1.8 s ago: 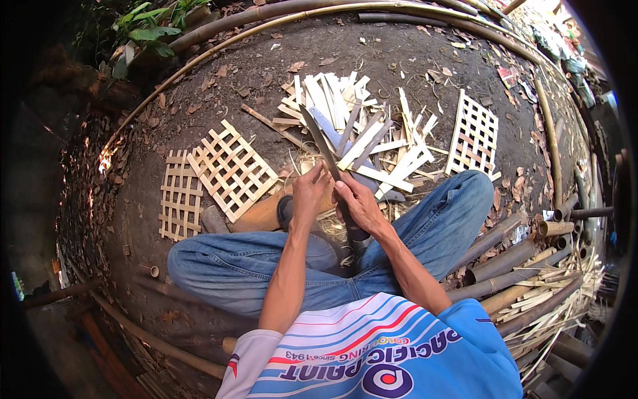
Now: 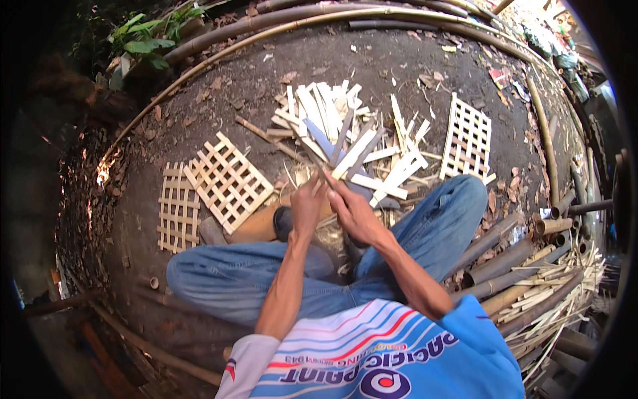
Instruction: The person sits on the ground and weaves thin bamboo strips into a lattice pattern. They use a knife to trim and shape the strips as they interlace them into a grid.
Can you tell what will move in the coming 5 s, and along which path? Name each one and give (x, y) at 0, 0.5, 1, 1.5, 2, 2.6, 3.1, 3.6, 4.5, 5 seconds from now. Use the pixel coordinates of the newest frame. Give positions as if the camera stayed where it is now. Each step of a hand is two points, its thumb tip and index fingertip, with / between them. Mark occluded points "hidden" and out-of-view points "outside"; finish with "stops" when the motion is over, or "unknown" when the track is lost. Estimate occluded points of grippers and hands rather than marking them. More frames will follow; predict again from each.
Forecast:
large knife with black handle: (323, 169) (322, 168) (316, 171) (315, 171) (307, 188) (318, 195) (319, 196) (289, 199) (294, 197) (284, 192)
flat pale bamboo strip: (320, 181) (319, 178) (295, 183) (293, 178) (287, 186) (310, 184) (302, 192) (289, 180) (292, 184) (289, 187)
left hand: (326, 184)/(320, 172) (326, 185)/(316, 172) (293, 191)/(289, 190) (285, 177)/(289, 190) (267, 176)/(287, 191) (309, 181)/(308, 197) (292, 192)/(292, 206) (270, 168)/(280, 189) (269, 177)/(280, 196) (264, 179)/(277, 199)
right hand: (333, 194)/(329, 174) (331, 193)/(326, 172) (326, 198)/(323, 178) (321, 193)/(321, 173) (311, 207)/(309, 183) (324, 216)/(326, 201) (323, 216)/(329, 208) (301, 212)/(313, 215) (300, 219)/(304, 221) (301, 222)/(311, 223)

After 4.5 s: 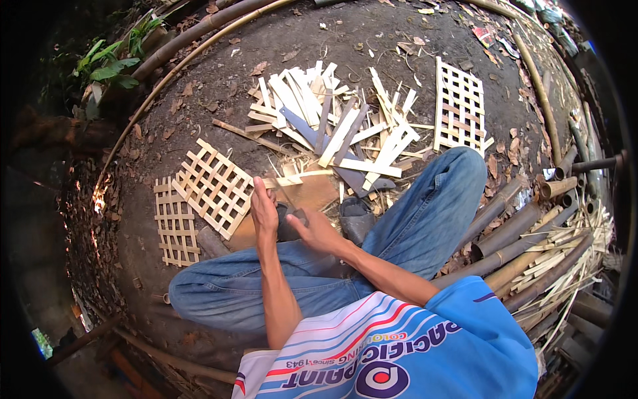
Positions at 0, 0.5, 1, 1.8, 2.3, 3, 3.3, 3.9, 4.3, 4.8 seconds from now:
large knife with black handle: (283, 195) (273, 190) (284, 199) (286, 197) (287, 199) (288, 195) (303, 191) (309, 187) (292, 193) (307, 185)
right hand: (292, 217)/(297, 217) (294, 220)/(305, 218) (299, 221)/(311, 217) (299, 215)/(306, 216) (292, 220)/(302, 223) (301, 218)/(313, 218) (305, 216)/(317, 215) (310, 207)/(321, 210) (301, 215)/(310, 215) (307, 211)/(317, 211)

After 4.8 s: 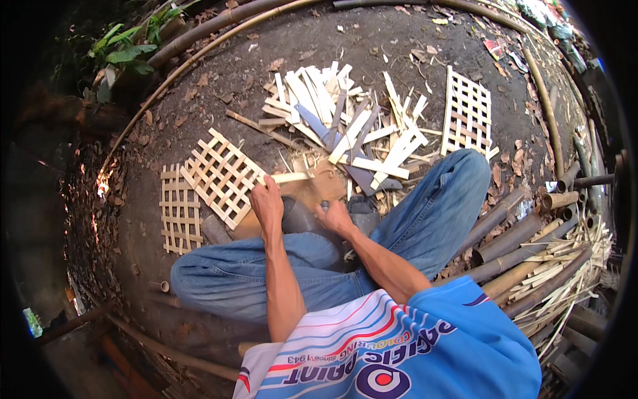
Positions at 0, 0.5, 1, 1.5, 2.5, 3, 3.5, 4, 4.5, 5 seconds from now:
large knife with black handle: (315, 186) (314, 187) (315, 188) (309, 189) (311, 189) (330, 148) (298, 169) (291, 191) (289, 189) (292, 205)
flat pale bamboo strip: (284, 179) (284, 180) (288, 181) (287, 185) (282, 173) (291, 148) (299, 160) (301, 173) (301, 179) (297, 184)
left hand: (266, 179)/(275, 194) (267, 180)/(277, 195) (271, 179)/(274, 189) (269, 180)/(273, 186) (295, 173)/(298, 175) (296, 170)/(307, 171) (306, 196)/(315, 204) (304, 206)/(313, 210) (301, 215)/(310, 216) (298, 220)/(313, 220)
right hand: (314, 210)/(323, 212) (316, 212)/(325, 215) (313, 213)/(323, 214) (313, 212)/(323, 215) (312, 216)/(318, 219) (329, 174)/(336, 170) (337, 175)/(342, 166) (326, 195)/(331, 187) (330, 193)/(331, 184) (329, 210)/(332, 199)

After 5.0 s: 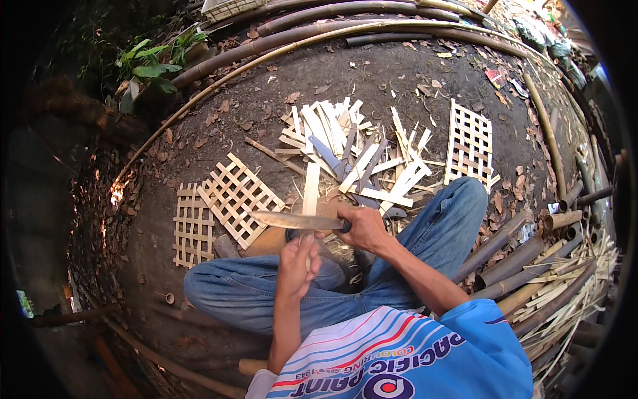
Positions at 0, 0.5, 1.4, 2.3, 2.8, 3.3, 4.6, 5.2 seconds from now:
large knife with black handle: (303, 222) (357, 162) (342, 153) (360, 172) (331, 187) (327, 207) (308, 212) (315, 214)
flat pale bamboo strip: (310, 201) (306, 214) (324, 214) (323, 218) (291, 201) (298, 203) stops
left hand: (309, 235)/(322, 236) (309, 244)/(320, 244) (321, 238)/(327, 240) (314, 242)/(322, 246) (281, 196)/(288, 191) (274, 195)/(280, 195) (271, 203)/(276, 199) (275, 201)/(280, 197)
right hand: (337, 229)/(341, 219) (362, 184)/(367, 178) (334, 192)/(337, 196) (354, 204)/(360, 205) (325, 217)/(329, 219) (330, 227)/(340, 226) (315, 233)/(323, 231) (322, 231)/(331, 233)

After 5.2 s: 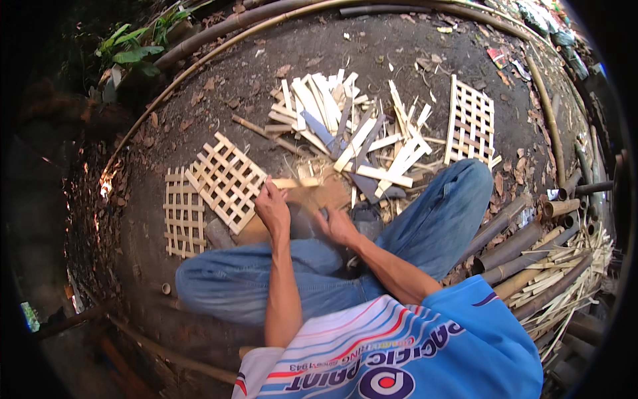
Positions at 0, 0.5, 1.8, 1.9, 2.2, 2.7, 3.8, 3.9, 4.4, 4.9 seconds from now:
right hand: (318, 214)/(328, 216) (324, 211)/(334, 214) (317, 221)/(323, 218) (313, 223)/(319, 220) (314, 222)/(320, 219) (323, 220)/(333, 219) (322, 205)/(329, 209) (313, 206)/(319, 207) (308, 208)/(314, 213) (317, 204)/(325, 211)

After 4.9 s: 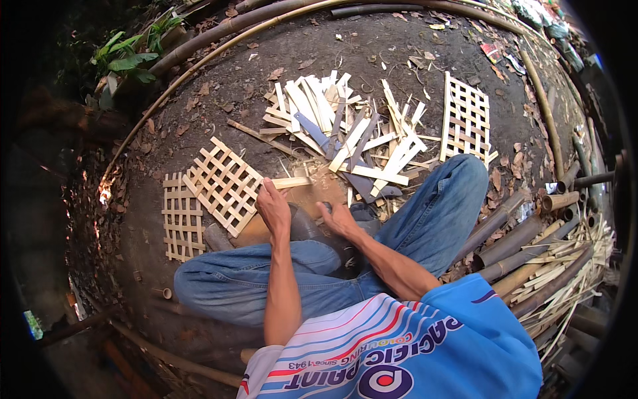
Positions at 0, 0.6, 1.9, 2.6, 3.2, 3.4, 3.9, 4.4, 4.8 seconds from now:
large knife with black handle: (316, 191) (301, 193) (310, 190) (315, 189) (318, 186) (300, 193) (297, 195) (306, 192) (316, 188)
right hand: (313, 203)/(321, 211) (309, 210)/(316, 210) (315, 216)/(321, 213) (319, 215)/(325, 213) (321, 212)/(328, 212) (311, 216)/(316, 213) (309, 220)/(315, 216) (316, 217)/(322, 213) (320, 215)/(327, 211)

